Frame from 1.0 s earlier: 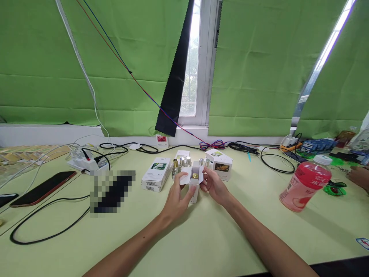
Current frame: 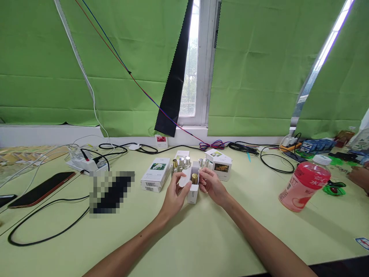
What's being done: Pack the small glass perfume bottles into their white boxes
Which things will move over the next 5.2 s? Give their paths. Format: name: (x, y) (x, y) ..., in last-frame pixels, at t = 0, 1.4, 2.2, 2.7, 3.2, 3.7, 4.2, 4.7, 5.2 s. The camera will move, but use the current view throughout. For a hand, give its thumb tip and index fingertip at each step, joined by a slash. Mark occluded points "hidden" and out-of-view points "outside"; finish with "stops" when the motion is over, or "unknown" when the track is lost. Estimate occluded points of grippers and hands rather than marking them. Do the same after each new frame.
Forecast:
left hand: (190, 181)/(186, 179) (189, 181)/(187, 179) (189, 182)/(188, 178) (189, 184)/(195, 181) (188, 183)/(194, 183) (189, 183)/(195, 183) (188, 183)/(194, 182) (186, 184)/(193, 180) (189, 186)/(191, 178)
right hand: (199, 171)/(204, 178) (196, 174)/(203, 178) (196, 175)/(203, 178) (195, 174)/(203, 178) (195, 174)/(202, 178) (196, 174)/(198, 170) (196, 173)/(195, 171) (198, 171)/(198, 165) (202, 167)/(198, 163)

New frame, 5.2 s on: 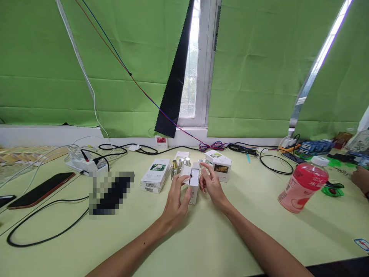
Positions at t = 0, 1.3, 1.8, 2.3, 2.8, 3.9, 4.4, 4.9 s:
left hand: (189, 187)/(191, 179) (189, 184)/(191, 177) (189, 185)/(195, 182) (190, 185)/(195, 182) (194, 188)/(193, 183) (184, 182)/(189, 181) (184, 180)/(186, 180) (185, 180)/(186, 185)
right hand: (201, 168)/(198, 164) (201, 168)/(194, 170) (200, 169)/(194, 170) (197, 172)/(192, 170) (198, 170)/(194, 172) (199, 169)/(198, 173) stops

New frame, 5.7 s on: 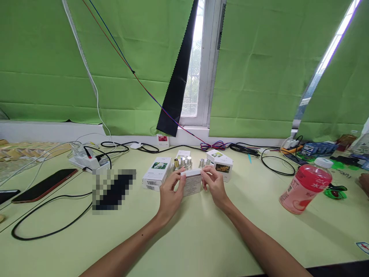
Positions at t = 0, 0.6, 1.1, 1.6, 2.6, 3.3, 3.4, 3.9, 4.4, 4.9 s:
right hand: (201, 171)/(201, 176) (201, 173)/(201, 176) (201, 173)/(201, 175) (201, 173)/(202, 176) (200, 172)/(203, 177) (200, 172)/(203, 178) (200, 172)/(203, 178) (200, 172)/(204, 178) (204, 166)/(204, 169) (201, 170)/(200, 174)

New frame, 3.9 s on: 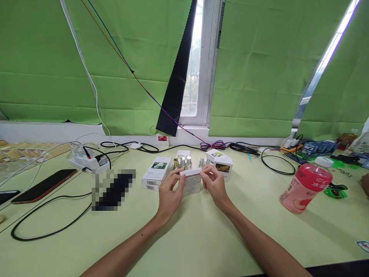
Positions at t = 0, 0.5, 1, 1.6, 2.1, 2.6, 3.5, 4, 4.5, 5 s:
left hand: (184, 176)/(186, 184) (184, 176)/(186, 183) (184, 176)/(186, 183) (183, 175)/(184, 178) (182, 175)/(181, 173) (184, 176)/(187, 172) stops
right hand: (200, 172)/(203, 177) (203, 166)/(204, 169) (201, 170)/(200, 174) (200, 171)/(199, 175) (201, 172)/(200, 175) (200, 172)/(201, 177) (200, 174)/(201, 178) (202, 172)/(202, 178) (201, 171)/(201, 175) (201, 170)/(201, 174)

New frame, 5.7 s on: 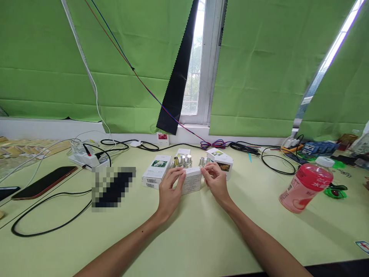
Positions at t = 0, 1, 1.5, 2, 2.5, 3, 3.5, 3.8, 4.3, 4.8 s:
right hand: (201, 168)/(203, 173) (202, 167)/(203, 173) (202, 167)/(205, 173) (201, 167)/(199, 168) stops

